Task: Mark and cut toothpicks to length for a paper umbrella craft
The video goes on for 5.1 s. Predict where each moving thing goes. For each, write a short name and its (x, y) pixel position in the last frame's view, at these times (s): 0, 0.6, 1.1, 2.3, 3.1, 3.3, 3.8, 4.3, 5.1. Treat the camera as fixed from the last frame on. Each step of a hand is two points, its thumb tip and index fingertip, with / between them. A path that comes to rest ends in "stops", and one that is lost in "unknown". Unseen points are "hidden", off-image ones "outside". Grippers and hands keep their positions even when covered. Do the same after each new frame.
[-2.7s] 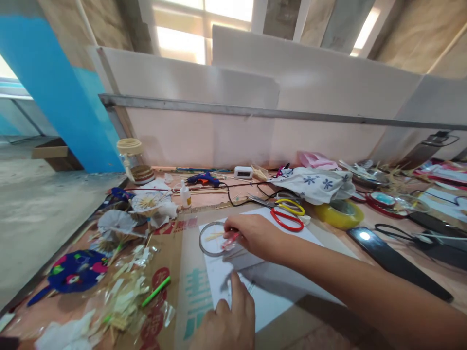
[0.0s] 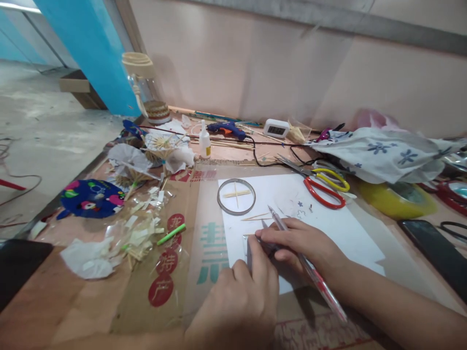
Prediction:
clear pen with red markings: (305, 261) (307, 262) (308, 263) (316, 255) (330, 254) (329, 254) (326, 255) stops
wooden toothpick: (253, 234) (254, 235) (255, 234) (260, 231) stops
left hand: (260, 278)/(260, 253) (257, 277)/(260, 254) (258, 277)/(261, 253) (251, 272)/(258, 251) (257, 276)/(260, 251) (257, 276)/(259, 252) (254, 275)/(258, 251) stops
right hand: (278, 258)/(256, 242) (280, 257)/(259, 243) (278, 258)/(259, 243) (282, 242)/(281, 228) (281, 239)/(287, 242) stops

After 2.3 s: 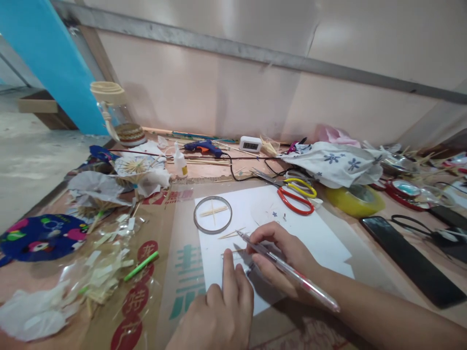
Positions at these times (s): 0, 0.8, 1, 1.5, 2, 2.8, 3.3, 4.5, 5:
clear pen with red markings: (286, 269) (300, 266) (299, 266) (296, 267) (296, 267) (295, 267) (297, 256) (271, 231) (215, 212)
wooden toothpick: (233, 252) (235, 253) (236, 253) (236, 252) (236, 252) (236, 253) (236, 253) (233, 235) (233, 235)
right hand: (257, 260)/(254, 246) (257, 256)/(263, 259) (256, 258)/(262, 260) (256, 259)/(261, 261) (255, 258)/(260, 260) (255, 258)/(260, 261) (258, 244)/(254, 243) (234, 222)/(229, 211) (216, 205)/(207, 208)

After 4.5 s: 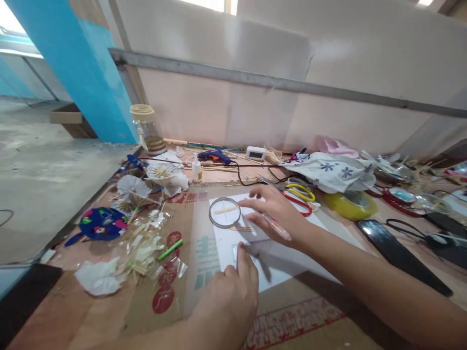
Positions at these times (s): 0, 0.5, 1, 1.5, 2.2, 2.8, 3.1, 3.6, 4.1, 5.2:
clear pen with red markings: (274, 224) (226, 210) (229, 214) (260, 246) (295, 245) (285, 256) (285, 256) (287, 256) (268, 261) (272, 262)
wooden toothpick: hidden hidden (227, 205) (243, 240) stops
left hand: (241, 281)/(248, 257) (243, 276)/(245, 256) (234, 272)/(244, 256) (243, 282)/(245, 262) (244, 283)/(247, 257) (244, 287)/(247, 257) (246, 284)/(248, 259) (246, 282)/(248, 258) (241, 272)/(244, 257) (239, 280)/(246, 260)
right hand: (244, 216)/(240, 208) (227, 204)/(220, 207) (230, 198)/(225, 200) (253, 232)/(252, 233) (280, 254)/(253, 230) (266, 263)/(249, 241) (265, 258)/(249, 241) (263, 253)/(251, 241) (262, 253)/(247, 248) (262, 253)/(249, 248)

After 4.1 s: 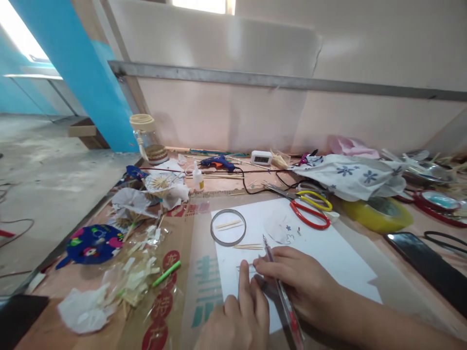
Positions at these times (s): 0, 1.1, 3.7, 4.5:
clear pen with red markings: (281, 292) (286, 295) (277, 283) (285, 294)
left hand: (248, 302)/(252, 282) (247, 314)/(254, 286) unknown

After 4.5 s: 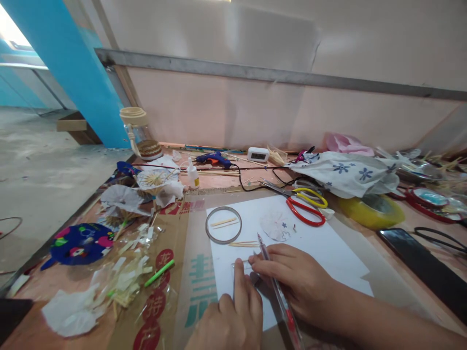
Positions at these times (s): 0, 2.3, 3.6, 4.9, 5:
clear pen with red markings: (279, 292) (313, 266) (308, 273) stops
right hand: (268, 278)/(250, 272) (272, 253)/(264, 251) (263, 263)/(269, 268) stops

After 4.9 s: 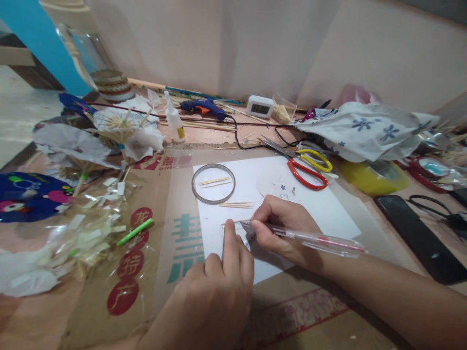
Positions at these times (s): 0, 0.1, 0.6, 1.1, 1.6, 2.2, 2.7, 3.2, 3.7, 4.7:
clear pen with red markings: (303, 236) (302, 235) (300, 235) (308, 232) (283, 229) (268, 215) (215, 181) (209, 180) (225, 179) (286, 202)
wooden toothpick: (236, 223) (236, 222) (236, 222) (235, 221) (238, 220) (245, 199) hidden hidden hidden (236, 199)
wooden toothpick: hidden hidden hidden hidden hidden hidden hidden (209, 188) (217, 186) (231, 215)
left hand: (223, 267)/(236, 242) (225, 267)/(236, 243) (227, 265)/(235, 240) (223, 267)/(234, 242) (221, 268)/(233, 242) (228, 268)/(235, 240) (229, 266)/(235, 238) (232, 268)/(236, 240) stops
right hand: (253, 224)/(260, 231) (253, 224)/(260, 230) (252, 225)/(260, 230) (256, 217)/(258, 219) (261, 219)/(258, 223) (248, 199)/(243, 197) (221, 182)/(216, 182) (219, 180)/(217, 181) (233, 181)/(224, 183) (266, 193)/(254, 204)

